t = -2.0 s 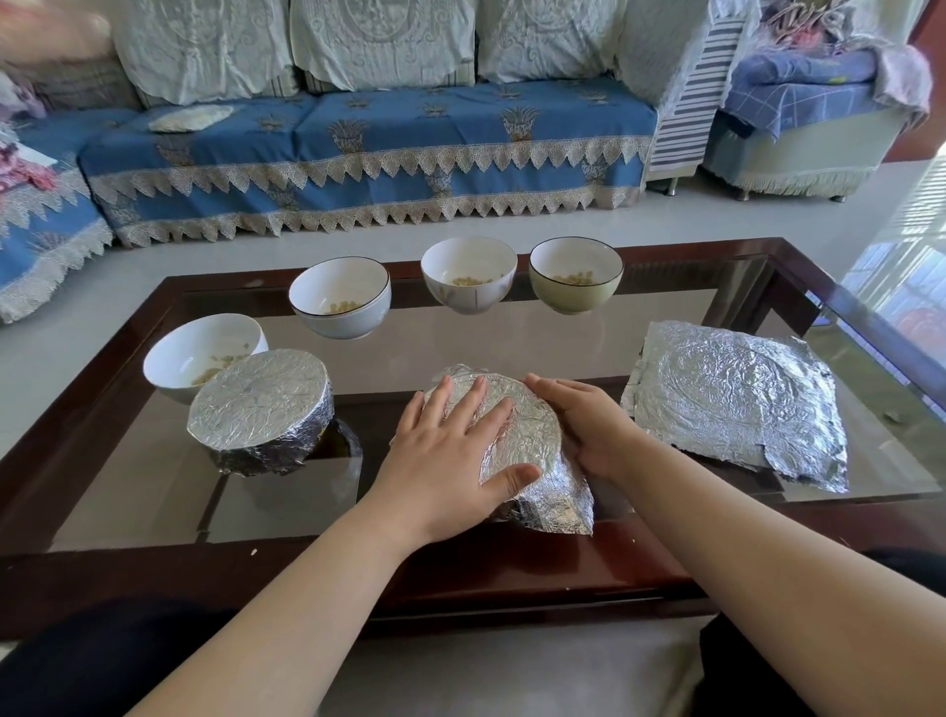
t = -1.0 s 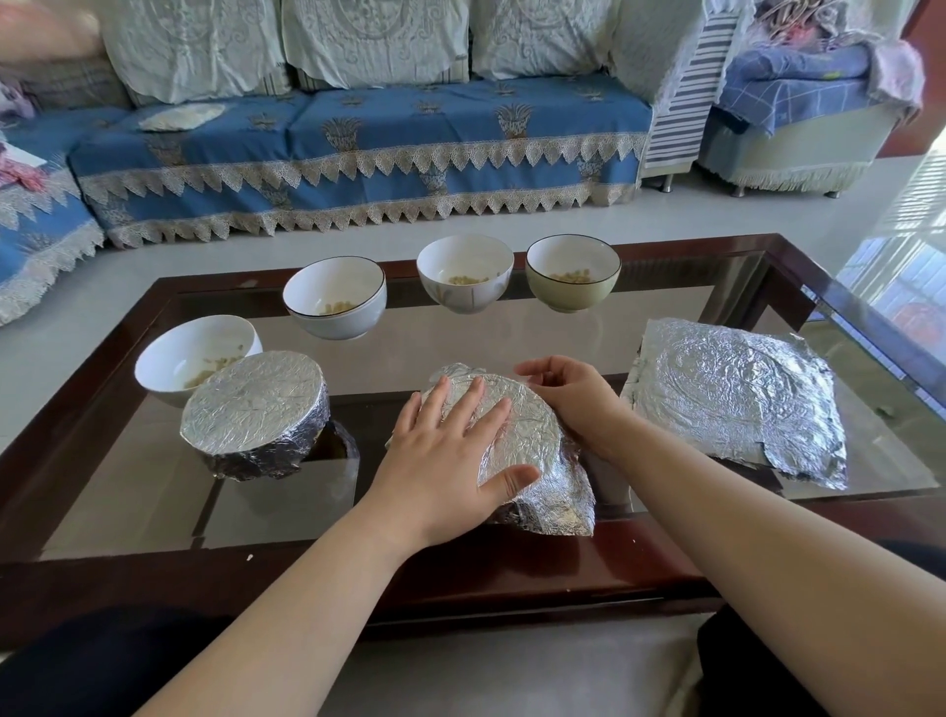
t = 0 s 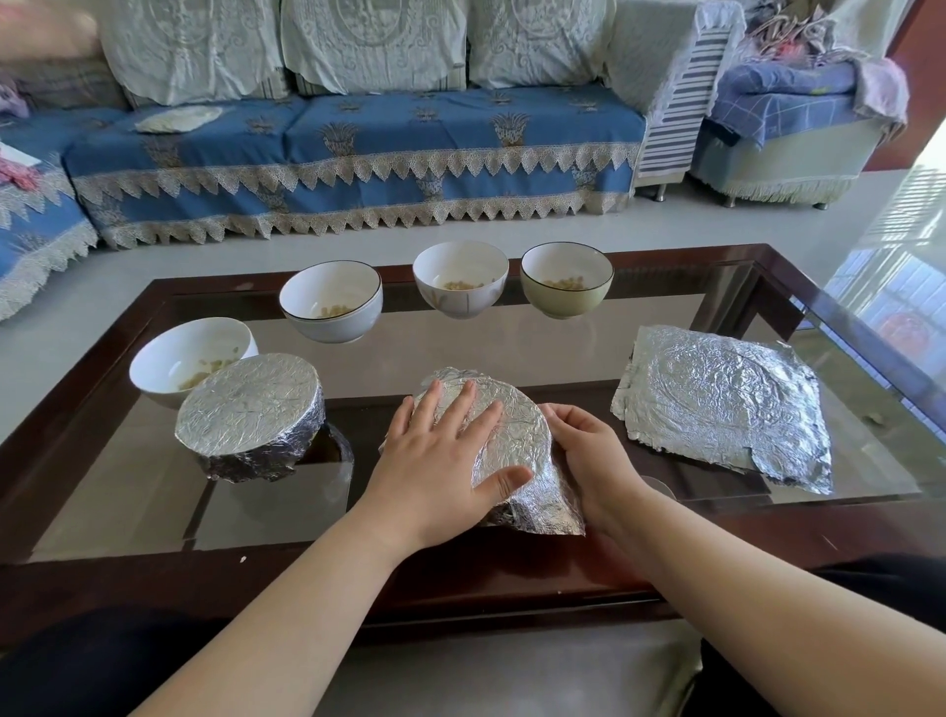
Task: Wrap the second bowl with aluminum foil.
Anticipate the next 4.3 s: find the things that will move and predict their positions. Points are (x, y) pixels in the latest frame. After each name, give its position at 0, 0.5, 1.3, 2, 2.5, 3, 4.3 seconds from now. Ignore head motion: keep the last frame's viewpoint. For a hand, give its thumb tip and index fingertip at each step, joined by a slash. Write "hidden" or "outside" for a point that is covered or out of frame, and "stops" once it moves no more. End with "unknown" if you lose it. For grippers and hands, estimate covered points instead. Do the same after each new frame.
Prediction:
foil-covered bowl: (486, 445) (484, 444) (471, 440) (470, 445) stops
left hand: (524, 469)/(500, 390) (524, 469)/(498, 390) (526, 452)/(480, 384) (509, 497)/(449, 389) (512, 497)/(450, 390) (513, 495)/(451, 389) (497, 498)/(422, 379)
right hand: (537, 408)/(527, 417) (522, 433)/(526, 414) (520, 405)/(526, 413) (530, 404)/(520, 424) (519, 420)/(519, 431) (530, 425)/(530, 416) (533, 416)/(525, 430)

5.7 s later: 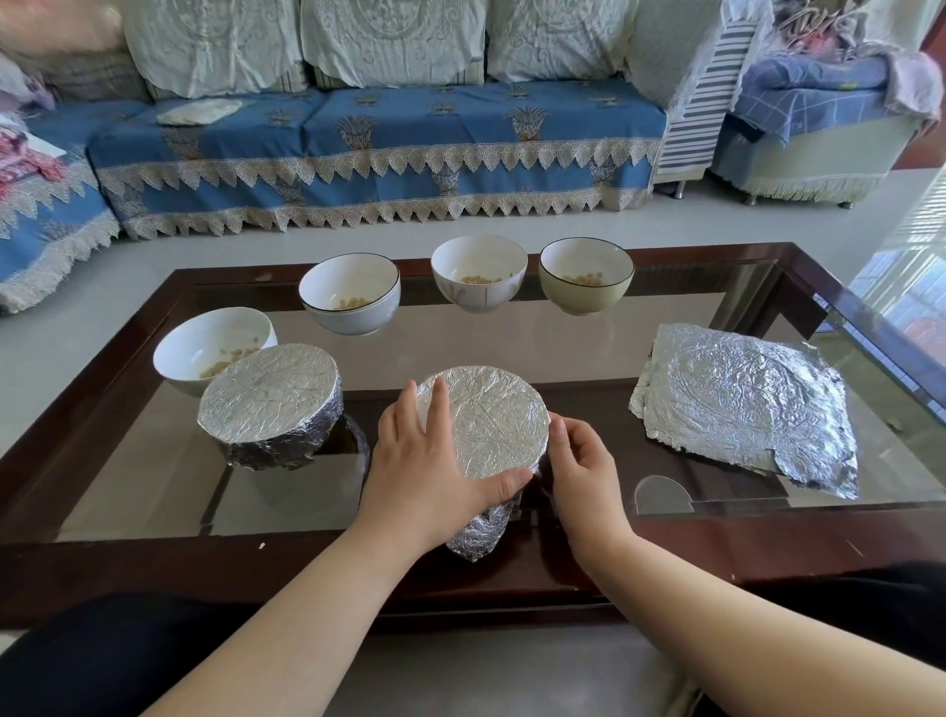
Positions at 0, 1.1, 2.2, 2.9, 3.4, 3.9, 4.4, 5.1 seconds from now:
left hand: (526, 470)/(433, 371) (527, 475)/(443, 377) (516, 493)/(436, 377) (519, 491)/(437, 379) (512, 474)/(436, 387) stops
right hand: (551, 419)/(534, 422) (548, 425)/(545, 421) (559, 418)/(559, 447) (547, 424)/(551, 416) (544, 422)/(542, 422) (550, 412)/(547, 445) (544, 416)/(546, 427) (548, 423)/(532, 419)

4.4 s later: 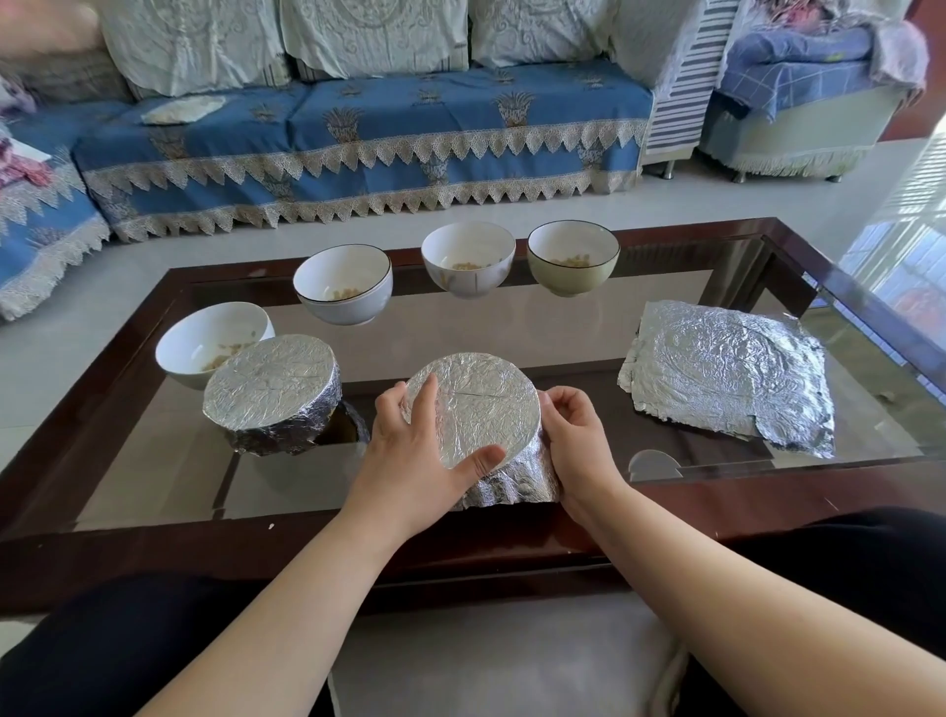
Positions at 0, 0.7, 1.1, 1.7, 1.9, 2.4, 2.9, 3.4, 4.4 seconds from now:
left hand: (501, 450)/(427, 370) (499, 445)/(427, 368) (487, 435)/(418, 359) (507, 485)/(458, 365) (507, 485)/(458, 364) (505, 483)/(459, 367) (506, 481)/(459, 368) (507, 478)/(459, 368) (525, 461)/(451, 371)
right hand: (535, 393)/(537, 403) (538, 398)/(523, 395) (519, 402)/(511, 388) (537, 404)/(529, 416) (543, 402)/(531, 410) (532, 403)/(535, 407) (535, 396)/(537, 422) (537, 397)/(528, 421) (546, 401)/(538, 412)

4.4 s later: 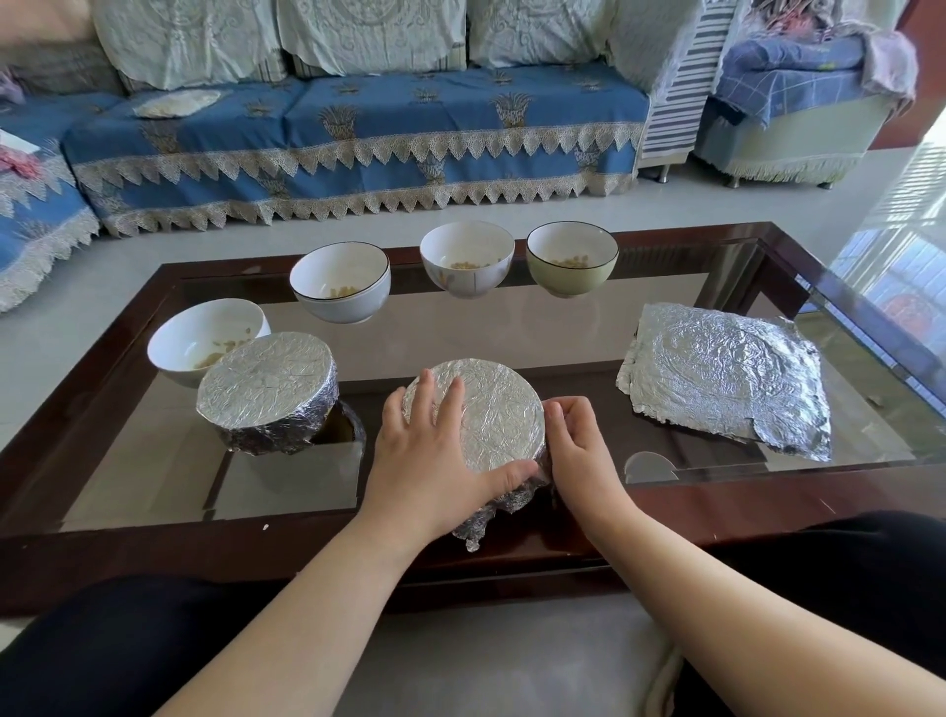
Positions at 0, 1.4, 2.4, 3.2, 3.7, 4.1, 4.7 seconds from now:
left hand: (526, 463)/(450, 371) (531, 461)/(449, 370) (528, 460)/(449, 370) (528, 460)/(452, 370) (531, 460)/(450, 371) (523, 459)/(436, 369) (513, 495)/(464, 370)
right hand: (546, 402)/(537, 413) (548, 400)/(539, 411) (535, 406)/(545, 384) (544, 402)/(528, 406) (538, 397)/(555, 442) (535, 406)/(530, 411) (542, 397)/(535, 394)

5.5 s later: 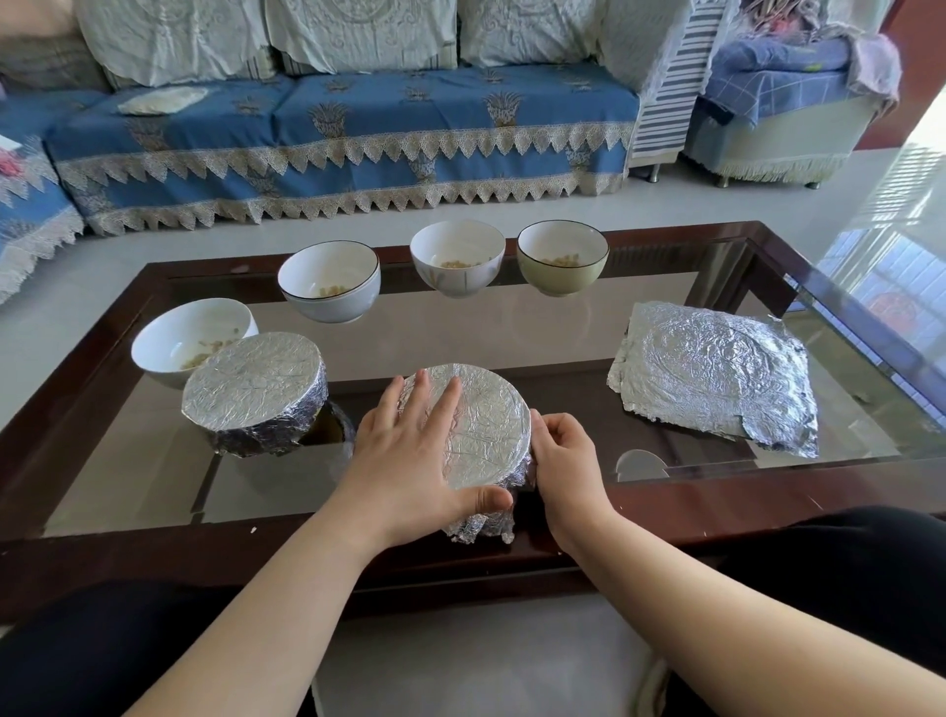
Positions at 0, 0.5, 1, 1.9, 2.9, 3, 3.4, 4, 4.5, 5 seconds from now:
left hand: (511, 499)/(453, 371) (537, 477)/(448, 374) (509, 476)/(430, 366) (512, 470)/(433, 368) (518, 465)/(429, 370) (513, 465)/(429, 370) (514, 462)/(428, 373) (515, 462)/(428, 374) (514, 461)/(430, 376) (489, 442)/(415, 371)
right hand: (529, 408)/(525, 431) (539, 407)/(518, 420) (526, 396)/(524, 412) (543, 407)/(540, 435) (536, 416)/(536, 419) (537, 415)/(536, 419) (532, 413)/(534, 423) (539, 424)/(531, 432) (541, 427)/(536, 434) (529, 421)/(524, 415)

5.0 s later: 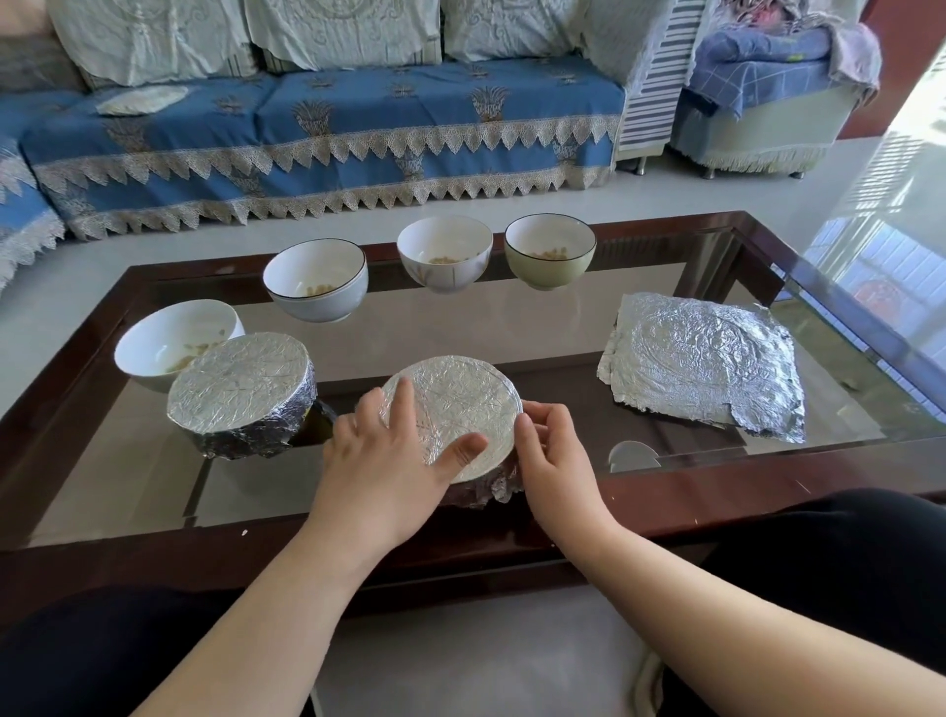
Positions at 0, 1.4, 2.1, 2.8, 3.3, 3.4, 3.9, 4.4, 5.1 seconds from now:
left hand: (478, 437)/(403, 368) (506, 462)/(452, 369) (508, 456)/(448, 370) (503, 447)/(439, 368) (508, 447)/(432, 359) (508, 447)/(429, 356) (483, 450)/(408, 356) (485, 486)/(405, 365) (488, 496)/(394, 375)
right hand: (519, 415)/(514, 409) (526, 421)/(514, 415) (524, 422)/(513, 411) (524, 422)/(482, 405) (537, 434)/(512, 408) (538, 441)/(508, 414) (518, 411)/(487, 420) (520, 406)/(505, 410) (511, 418)/(519, 409)

